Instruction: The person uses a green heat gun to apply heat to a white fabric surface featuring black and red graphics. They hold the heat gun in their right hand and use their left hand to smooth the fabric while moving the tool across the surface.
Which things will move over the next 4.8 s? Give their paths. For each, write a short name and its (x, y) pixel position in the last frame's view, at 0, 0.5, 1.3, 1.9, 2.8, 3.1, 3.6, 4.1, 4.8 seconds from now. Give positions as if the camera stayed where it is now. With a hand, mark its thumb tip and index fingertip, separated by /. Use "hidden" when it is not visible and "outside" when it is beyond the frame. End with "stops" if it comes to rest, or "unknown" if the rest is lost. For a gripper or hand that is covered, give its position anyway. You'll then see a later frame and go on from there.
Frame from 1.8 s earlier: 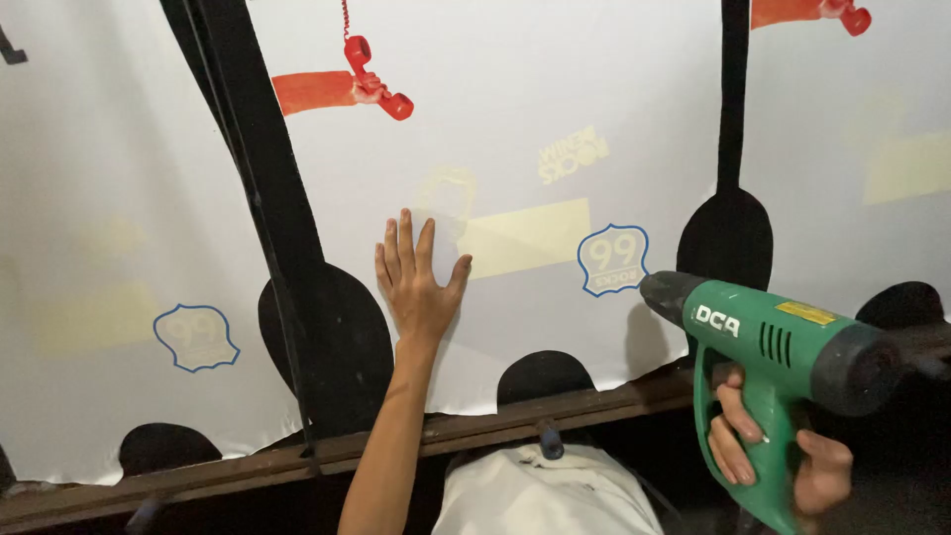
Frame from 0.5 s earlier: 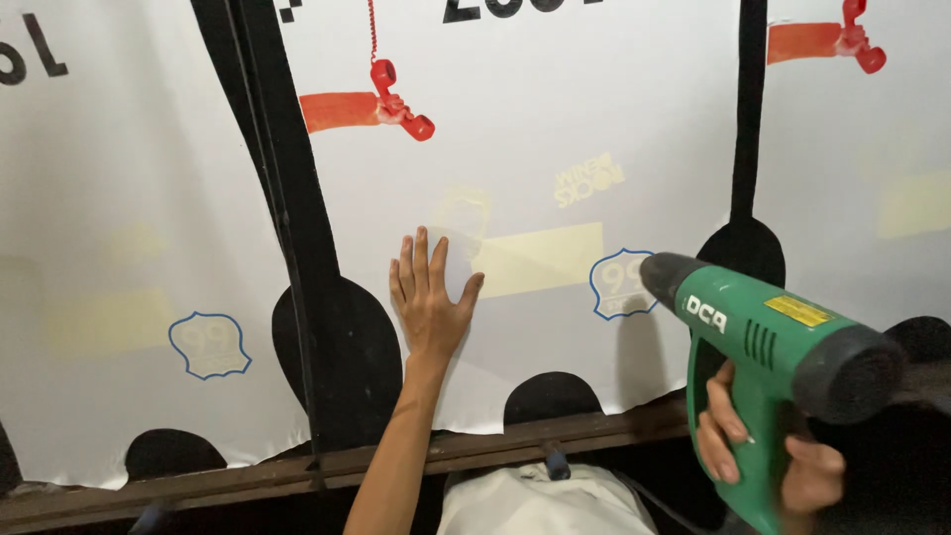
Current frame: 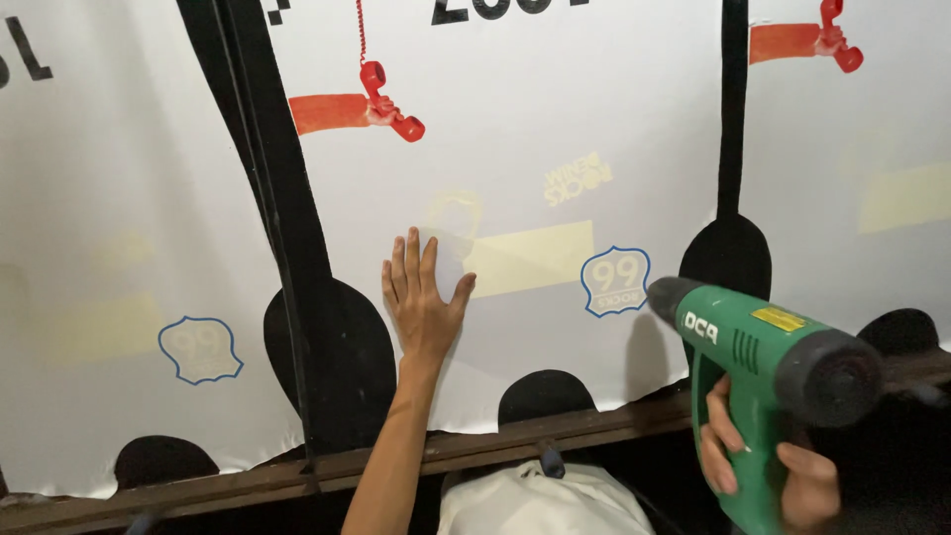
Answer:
green heat gun: (750, 361) (780, 346) (789, 345) (558, 353) (191, 416) (137, 412) outside outside outside
black power cable: (270, 215) (270, 215) (270, 215) (204, 248) outside outside outside outside outside
left hand: (472, 272)/(432, 239) (472, 272)/(430, 240) (457, 276)/(436, 242) (305, 353)/(257, 331) outside outside outside outside outside
right hand: (779, 447)/(717, 396) (815, 427)/(741, 375) (835, 416)/(747, 362) (574, 431)/(541, 375) (194, 492)/(191, 445) (129, 487)/(141, 434) outside outside outside

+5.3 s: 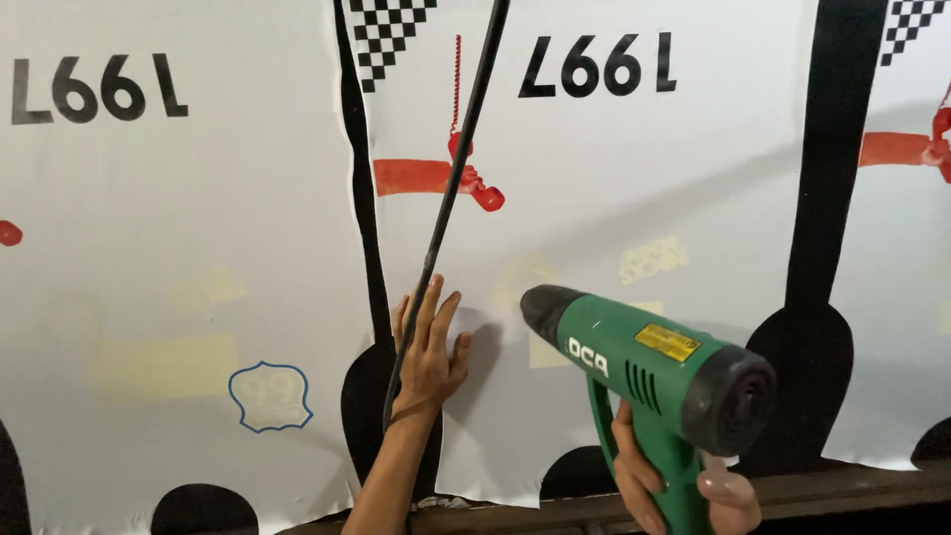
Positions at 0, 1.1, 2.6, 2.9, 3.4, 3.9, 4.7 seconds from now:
green heat gun: (646, 389) (653, 403) (677, 389) (671, 405) (640, 405) (655, 373) (643, 371)
black power cable: (443, 215) (440, 236) (436, 240) (435, 240) (434, 240) (431, 243) (430, 247)
left hand: (465, 331)/(457, 296) (463, 332)/(461, 309) (486, 328)/(486, 291) (486, 326)/(487, 291) (470, 342)/(468, 301) (485, 331)/(483, 296) (472, 348)/(472, 311)
right hand: (702, 459)/(621, 403) (709, 476)/(624, 421) (721, 469)/(643, 418) (721, 481)/(640, 432) (697, 474)/(613, 424) (698, 457)/(625, 397) (691, 441)/(611, 394)

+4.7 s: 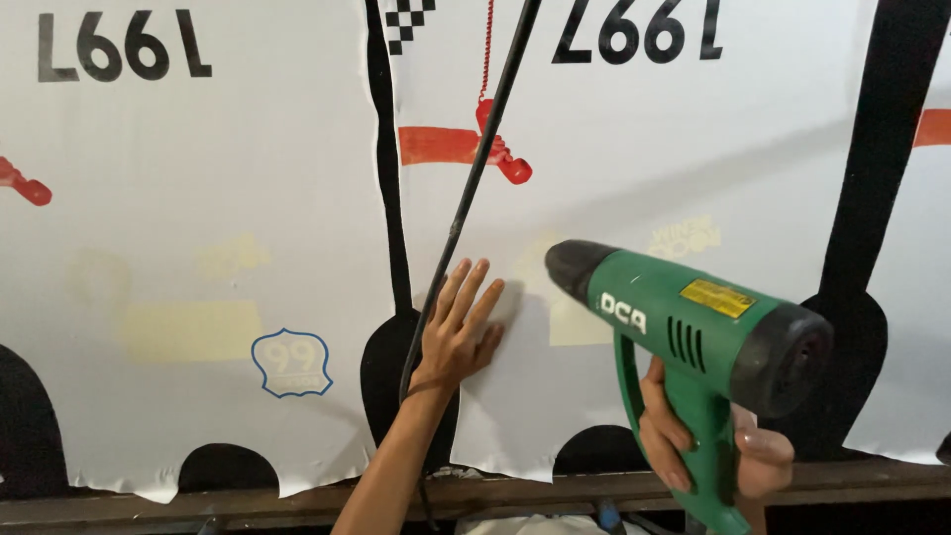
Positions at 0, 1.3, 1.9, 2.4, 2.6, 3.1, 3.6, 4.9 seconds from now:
green heat gun: (687, 351) (705, 348) (702, 388) (688, 412) (680, 423) (699, 425) (710, 397) (705, 438)
black power cable: (461, 215) (456, 221) (452, 224) (453, 229) (453, 229) (453, 229) stops
left hand: (499, 321)/(501, 283) (503, 308)/(502, 273) (498, 318)/(502, 279) (494, 315)/(501, 278) (493, 315)/(498, 278) (496, 306)/(499, 275) (497, 302)/(494, 273) (499, 288)/(498, 270)
right hand: (738, 424)/(649, 372) (753, 429)/(662, 372) (752, 465)/(668, 411) (742, 488)/(660, 433) (737, 491)/(657, 439) (753, 501)/(670, 446) (753, 477)/(670, 417) (760, 512)/(676, 454)

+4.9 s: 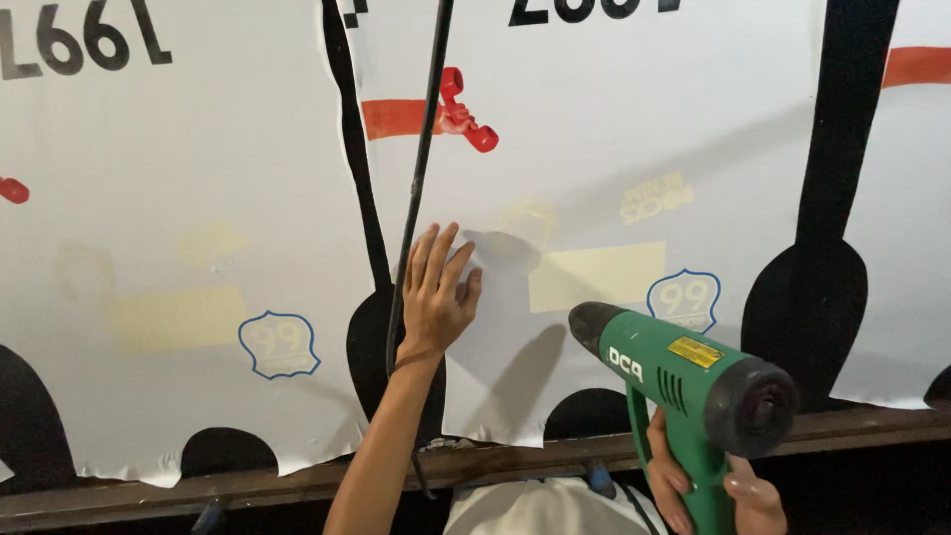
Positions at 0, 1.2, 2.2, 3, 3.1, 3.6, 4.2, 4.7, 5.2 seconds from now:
green heat gun: (676, 394) (719, 380) (734, 376) (744, 352) (749, 356) (750, 382) (772, 367) (761, 347) (778, 351)
black power cable: (413, 208) (482, 223) (472, 235) stops
left hand: (474, 263)/(472, 245) (520, 306)/(518, 283) (520, 307)/(515, 291) (537, 300)/(507, 267) (543, 301)/(507, 265) (528, 304)/(508, 273) (530, 302)/(511, 277) stops
right hand: (727, 460)/(650, 412) (768, 468)/(684, 404) (783, 455)/(697, 402) (785, 437)/(706, 379) (795, 442)/(711, 386) (800, 462)/(712, 409) (816, 454)/(730, 394) (799, 430)/(717, 381) (817, 433)/(737, 381)

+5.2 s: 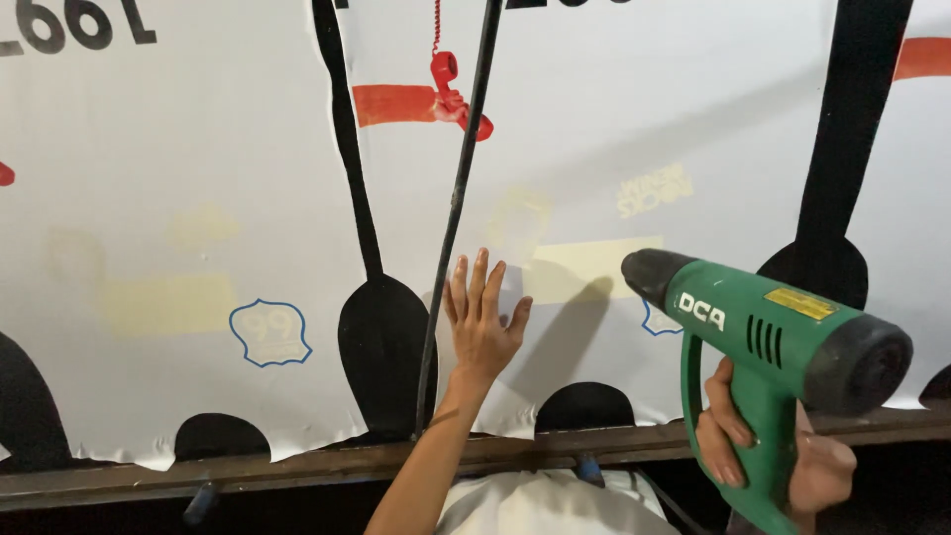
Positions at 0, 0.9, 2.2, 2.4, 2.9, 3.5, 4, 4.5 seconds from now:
green heat gun: (762, 351) (780, 383) (803, 369) (808, 384) (832, 361) (834, 342) (828, 383) (815, 410)
left hand: (528, 295)/(503, 266) (521, 295)/(492, 269) (501, 317)/(500, 337) (503, 315)/(498, 342) (539, 323)/(543, 319) (565, 329)/(558, 288) (563, 338)/(558, 308) (567, 334)/(565, 302)
right hand: (797, 434)/(721, 379) (818, 467)/(737, 409) (853, 460)/(761, 401) (861, 475)/(767, 412) (876, 452)/(785, 389) (871, 439)/(787, 366) (876, 476)/(784, 414) (868, 502)/(778, 441)

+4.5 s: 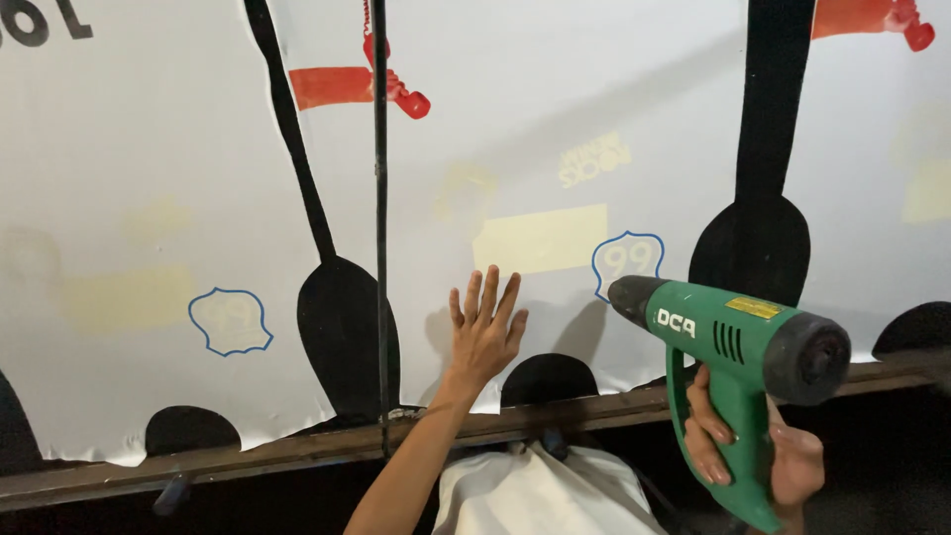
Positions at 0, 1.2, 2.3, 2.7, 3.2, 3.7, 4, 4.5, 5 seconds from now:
green heat gun: (728, 351) (768, 330) (778, 365) (805, 356) (812, 314) (798, 323) (788, 342) (800, 361) (781, 363)
right hand: (771, 429)/(699, 384) (809, 412)/(725, 358) (823, 446)/(743, 400) (846, 440)/(767, 387) (850, 400)/(766, 341) (837, 407)/(759, 356) (830, 426)/(751, 373) (832, 442)/(761, 392) (814, 450)/(740, 392)

